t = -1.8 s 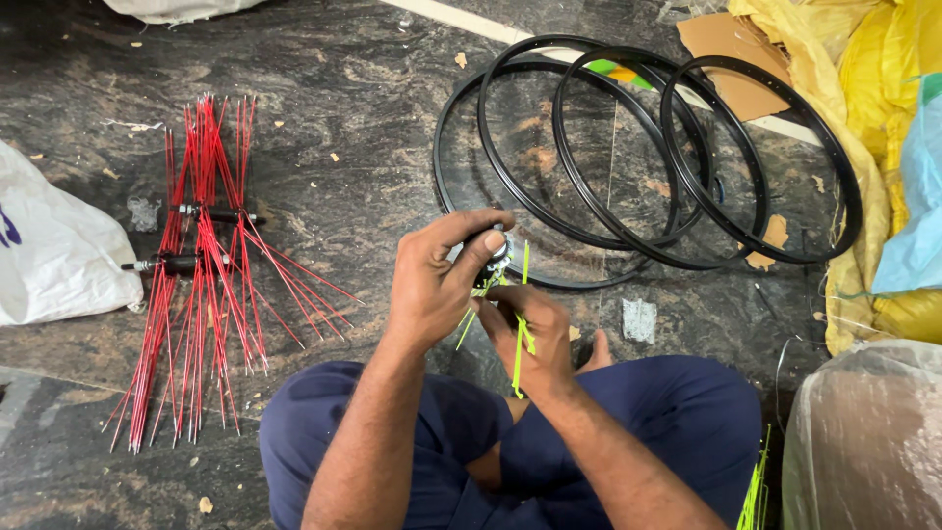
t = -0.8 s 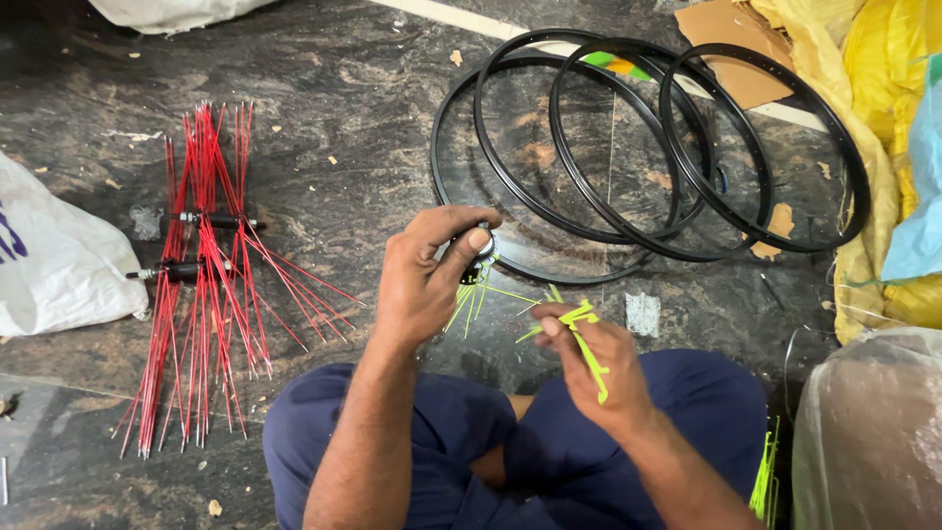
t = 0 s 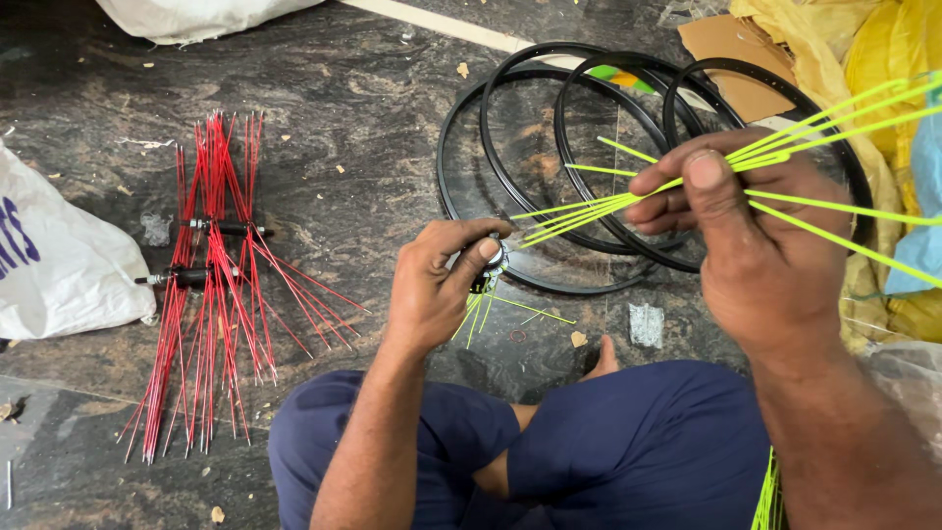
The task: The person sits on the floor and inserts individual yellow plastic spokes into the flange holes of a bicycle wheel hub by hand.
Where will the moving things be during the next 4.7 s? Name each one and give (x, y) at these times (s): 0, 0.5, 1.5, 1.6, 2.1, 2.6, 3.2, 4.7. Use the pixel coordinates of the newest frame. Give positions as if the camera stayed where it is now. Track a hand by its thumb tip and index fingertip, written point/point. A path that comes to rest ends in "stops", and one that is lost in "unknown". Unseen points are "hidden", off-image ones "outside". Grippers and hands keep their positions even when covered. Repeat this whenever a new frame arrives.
small bunch of yellow spokes: (714, 172) (627, 177) (675, 154) (677, 153) (560, 210) (668, 160) (652, 163) (715, 173)
right hand: (700, 159)/(672, 174) (567, 172)/(562, 168) (645, 132)/(622, 145) (653, 129)/(626, 142) (534, 202)/(540, 204) (643, 134)/(616, 144) (626, 143)/(601, 156) (700, 131)/(669, 139)

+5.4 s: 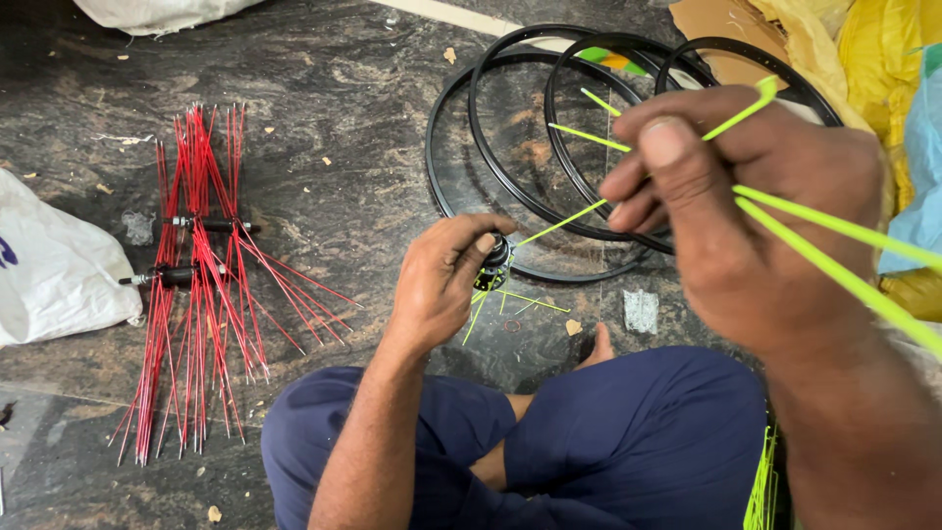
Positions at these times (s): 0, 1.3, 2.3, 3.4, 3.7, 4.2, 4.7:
black wheel hub with yellow spokes: (493, 264) (503, 271) (496, 271) (430, 255) (419, 242) (454, 248) (460, 257)
small bunch of yellow spokes: (684, 162) (614, 212) (684, 198) hidden hidden hidden hidden
single yellow spoke: (531, 300) (531, 300) (531, 300) (491, 305) (527, 310) (642, 172) (599, 128)
left hand: (492, 237)/(505, 224) (503, 247)/(515, 236) (492, 251)/(508, 241) (455, 244)/(449, 226) (439, 227)/(427, 207) (473, 229)/(465, 210) (484, 236)/(474, 220)
right hand: (647, 122)/(624, 130) (570, 209)/(567, 200) (615, 197)/(591, 190) (513, 316)/(508, 304) (526, 313)/(518, 309) (657, 164)/(635, 176) (564, 150)/(557, 161)

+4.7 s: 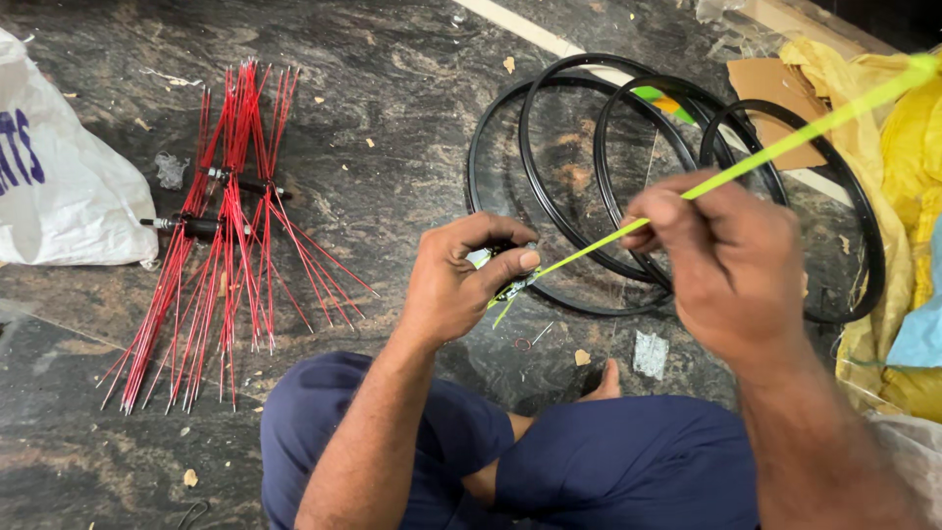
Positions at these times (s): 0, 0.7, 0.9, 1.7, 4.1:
black wheel hub with yellow spokes: (506, 271) (520, 282) (542, 299) (594, 329) (460, 249)
left hand: (535, 256)/(527, 237) (559, 276)/(548, 255) (592, 296)/(583, 273) (557, 277)/(585, 286) (505, 240)/(467, 218)
right hand: (648, 194)/(634, 201) (497, 336)/(525, 269) (511, 325)/(519, 292) (687, 308)/(668, 288) (635, 509)/(652, 527)

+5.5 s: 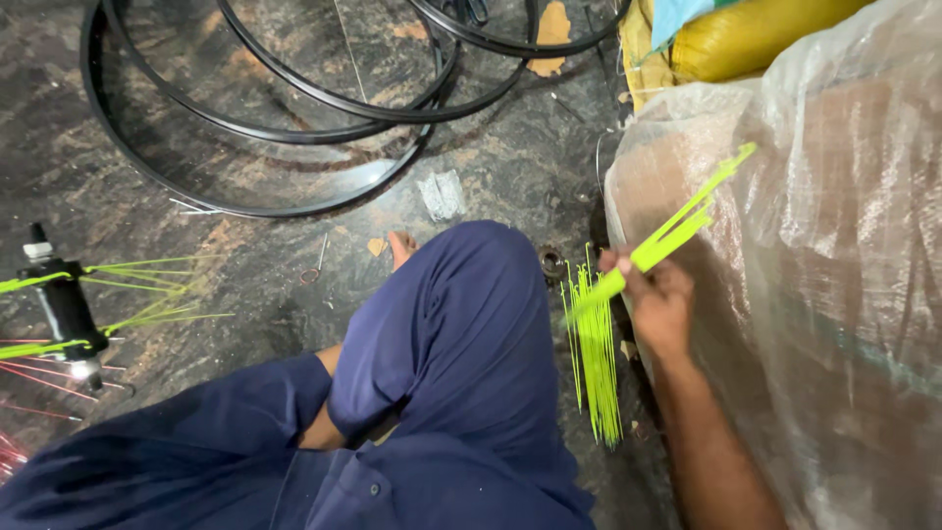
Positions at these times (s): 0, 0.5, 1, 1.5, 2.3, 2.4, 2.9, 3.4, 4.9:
black wheel hub with yellow spokes: (63, 308) (129, 330) (159, 317) (213, 326) (232, 359) (234, 362) (233, 360) (236, 353) (236, 336)
large bunch of yellow spokes: (655, 247) (576, 187) (611, 139) (586, 112) (285, 311) (281, 316) (276, 354) (287, 324) (268, 269)
left hand: (107, 311)/(58, 338) (86, 332)/(36, 361) (113, 322)/(72, 347) (130, 354)/(77, 364) (178, 358)/(145, 397) (180, 359)/(147, 398) (179, 356)/(144, 398) (179, 352)/(143, 393) (176, 343)/(142, 384)
right hand: (616, 269)/(610, 260) (555, 192)/(547, 189) (588, 145)/(580, 148) (548, 114)/(544, 112) (253, 327)/(252, 316) (244, 335)/(246, 325) (219, 371)/(219, 345) (225, 339)/(234, 333) (194, 281)/(215, 282)

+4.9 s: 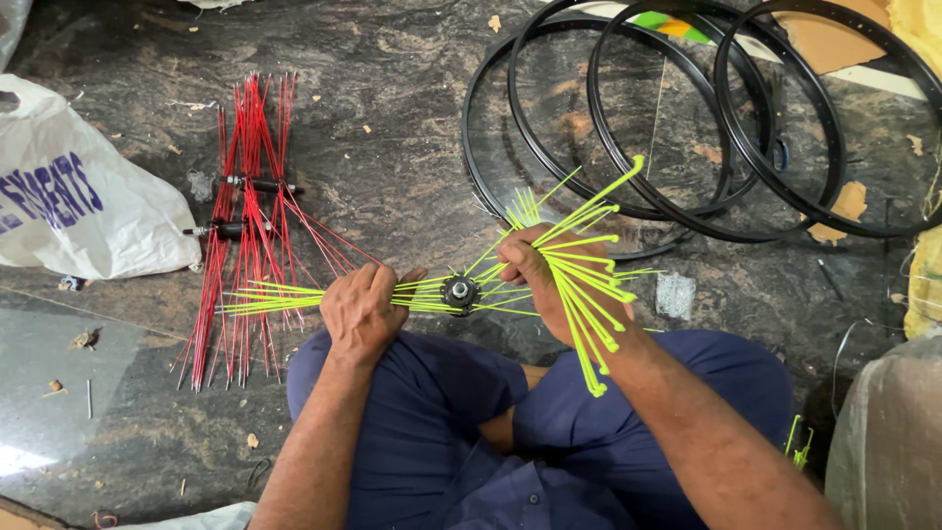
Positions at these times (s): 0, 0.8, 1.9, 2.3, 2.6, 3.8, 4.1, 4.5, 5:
large bunch of yellow spokes: (556, 265) (573, 256) (591, 257) (549, 275) (498, 296) (562, 261) (530, 275) (512, 290) (587, 249)
right hand: (509, 247)/(504, 252) (527, 244)/(515, 241) (543, 242)/(529, 245) (506, 264)/(496, 266) (471, 270)/(461, 258) (519, 245)/(512, 244) (497, 262)/(493, 260) (489, 285)/(483, 276) (539, 236)/(526, 234)

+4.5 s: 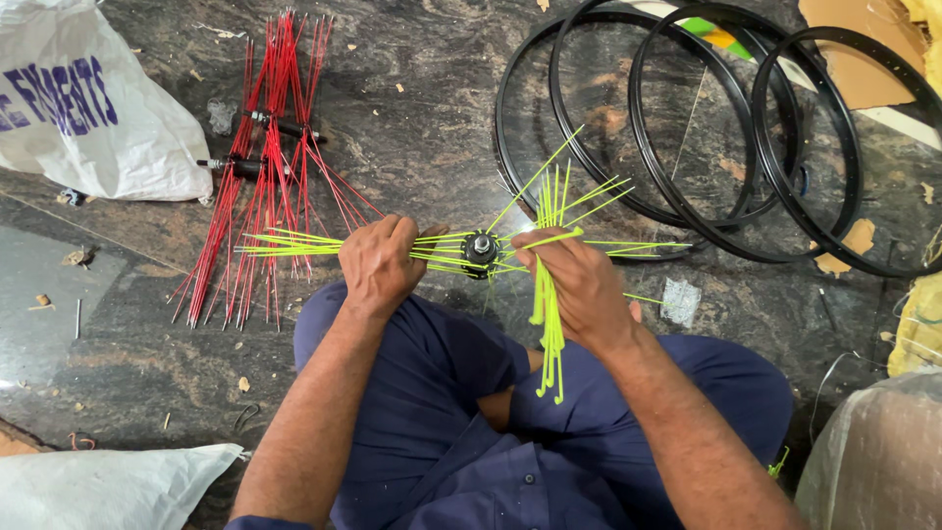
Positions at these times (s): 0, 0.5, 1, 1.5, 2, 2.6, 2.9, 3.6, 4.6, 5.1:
black wheel hub with yellow spokes: (480, 250) (479, 258) (474, 266) (467, 270) (465, 272) (482, 248) (471, 247) (473, 243) stops
large bunch of yellow spokes: (549, 269) (638, 237) (568, 261) (598, 247) (537, 257) (685, 269) (618, 249) (585, 240) (610, 232) (564, 271)
right hand: (527, 261)/(521, 251) (591, 217)/(575, 214) (537, 239)/(528, 228) (562, 227)/(551, 213) (522, 252)/(520, 231) (642, 253)/(626, 241) (572, 237)/(565, 229) (537, 224)/(530, 224) (576, 216)/(579, 200) (529, 254)/(533, 229)

